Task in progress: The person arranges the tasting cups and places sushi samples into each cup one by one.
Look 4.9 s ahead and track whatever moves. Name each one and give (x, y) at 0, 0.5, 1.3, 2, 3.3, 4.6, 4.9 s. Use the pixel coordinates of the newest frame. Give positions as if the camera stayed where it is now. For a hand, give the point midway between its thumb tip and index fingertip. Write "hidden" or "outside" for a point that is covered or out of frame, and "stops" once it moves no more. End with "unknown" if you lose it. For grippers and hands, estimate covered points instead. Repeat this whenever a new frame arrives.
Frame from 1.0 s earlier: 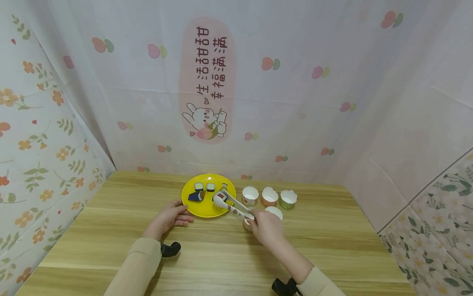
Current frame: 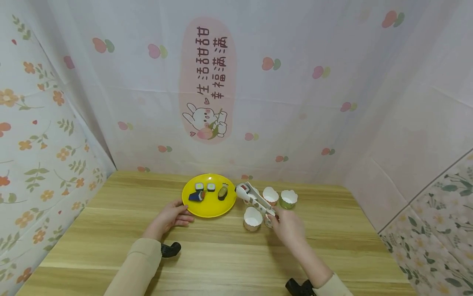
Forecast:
white serving tongs: (256, 200) (263, 200) (264, 201) (265, 201) (267, 196) (237, 203) (230, 203)
right hand: (272, 214) (278, 214) (280, 217) (279, 216) (280, 211) (252, 218) (246, 217)

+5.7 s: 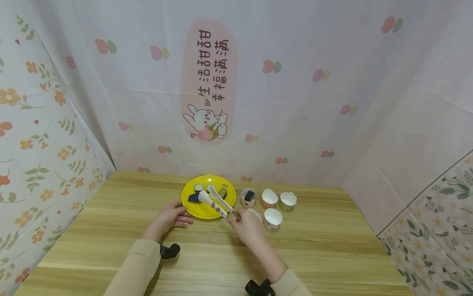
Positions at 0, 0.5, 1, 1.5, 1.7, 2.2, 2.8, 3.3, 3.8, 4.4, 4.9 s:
white serving tongs: (217, 203) (215, 204) (213, 204) (211, 203) (210, 204) (208, 203) (209, 204) (211, 203) (213, 203) (222, 203) (233, 204)
dark blue cone hand-roll sushi: (194, 198) (194, 198) (194, 198) (194, 198) (193, 197) (192, 196) (193, 195) (194, 194) (196, 193) (203, 192) (213, 192)
right hand: (232, 217) (229, 217) (228, 218) (225, 219) (224, 218) (221, 219) (223, 219) (224, 220) (227, 220) (237, 220) (248, 222)

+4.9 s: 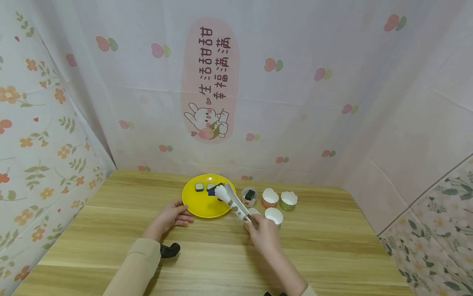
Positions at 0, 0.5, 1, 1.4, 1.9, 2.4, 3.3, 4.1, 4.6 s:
white serving tongs: (234, 203) (247, 204) (261, 205) (272, 204) (283, 206) (290, 206) stops
dark blue cone hand-roll sushi: (214, 191) (228, 190) (243, 189) (253, 189) (264, 190) (271, 192) stops
right hand: (249, 221) (262, 223) (277, 224) (287, 224) (299, 225) (305, 226) stops

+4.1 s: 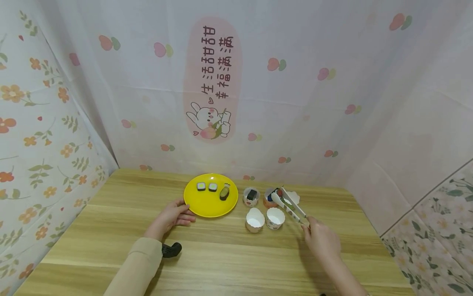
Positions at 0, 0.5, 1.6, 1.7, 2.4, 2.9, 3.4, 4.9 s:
white serving tongs: (292, 206) (290, 206) (283, 205) (281, 205) (260, 205) (250, 205) (241, 206) (231, 200)
right hand: (308, 224) (307, 223) (298, 221) (296, 221) (276, 223) (263, 225) (253, 225) (241, 219)

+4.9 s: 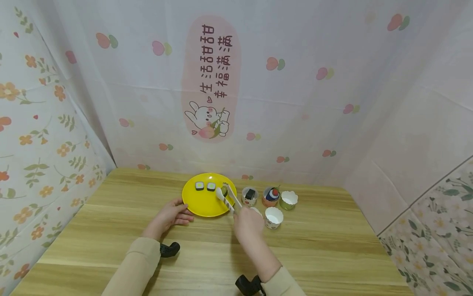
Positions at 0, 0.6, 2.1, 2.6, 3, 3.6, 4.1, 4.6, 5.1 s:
white serving tongs: (230, 200) (230, 199) (231, 199) (231, 199) (233, 202) (241, 205) (247, 206) (255, 206) (264, 207)
oval sushi with olive-green topping: (224, 192) (224, 191) (224, 190) (224, 190) (225, 192) (229, 193) (235, 193) (243, 191) (252, 192)
right hand: (240, 219) (240, 217) (244, 211) (245, 211) (247, 218) (254, 225) (261, 226) (269, 227) (279, 228)

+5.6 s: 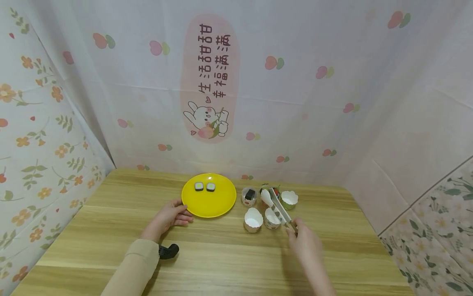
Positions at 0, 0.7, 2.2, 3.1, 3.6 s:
white serving tongs: (279, 208) (292, 207) (300, 209) stops
oval sushi with olive-green topping: (266, 191) (282, 190) (288, 193) (288, 196) (286, 198)
right hand: (292, 229) (306, 229) (313, 230) stops

